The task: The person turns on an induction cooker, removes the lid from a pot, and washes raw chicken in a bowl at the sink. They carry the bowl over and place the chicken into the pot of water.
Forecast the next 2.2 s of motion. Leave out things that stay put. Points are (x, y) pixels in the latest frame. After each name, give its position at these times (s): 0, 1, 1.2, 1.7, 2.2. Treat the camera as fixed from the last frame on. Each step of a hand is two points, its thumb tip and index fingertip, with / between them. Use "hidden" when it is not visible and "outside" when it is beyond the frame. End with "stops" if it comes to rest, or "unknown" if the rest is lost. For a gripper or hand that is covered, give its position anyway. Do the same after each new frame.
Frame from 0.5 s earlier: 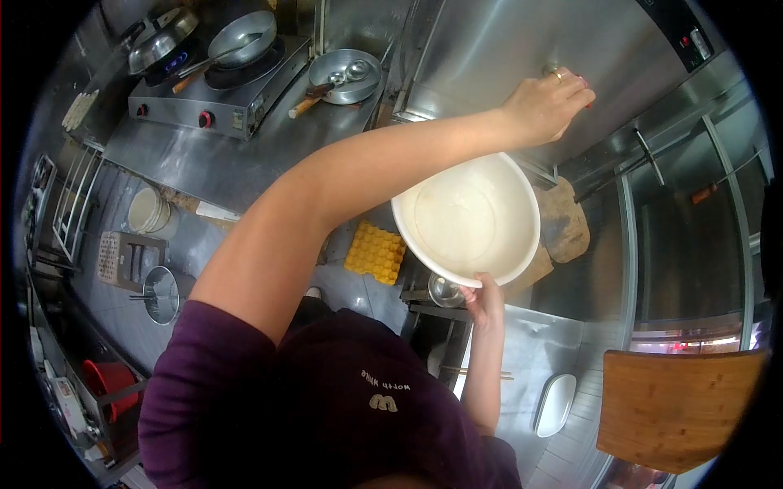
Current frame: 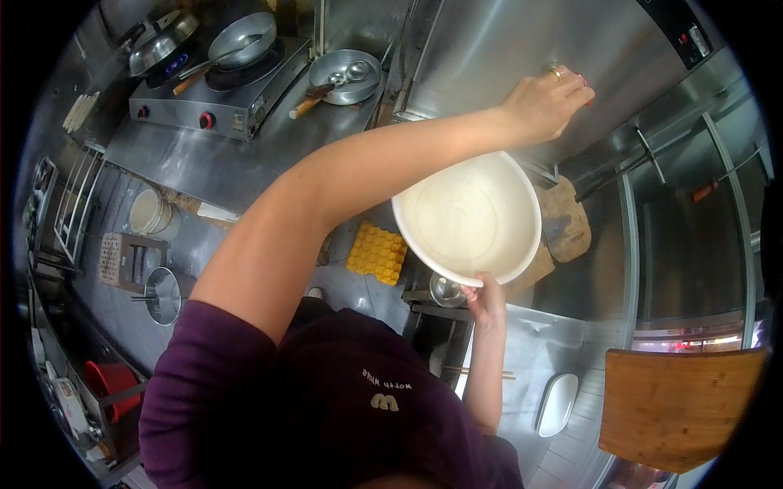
large white plastic bowl: (467, 213) (468, 213) (469, 211) (462, 220) (268, 251)
red tap handle: (587, 94) (587, 100) (593, 89) (586, 69) (586, 69)
left hand: (566, 109)/(589, 96) (582, 109)/(592, 98) (591, 95)/(598, 84) (356, 164)/(357, 134) (232, 442)/(236, 442)
right hand: (479, 272)/(475, 267) (481, 273)/(478, 265) (485, 274)/(482, 267) (485, 287)/(483, 275) (315, 314)/(315, 299)

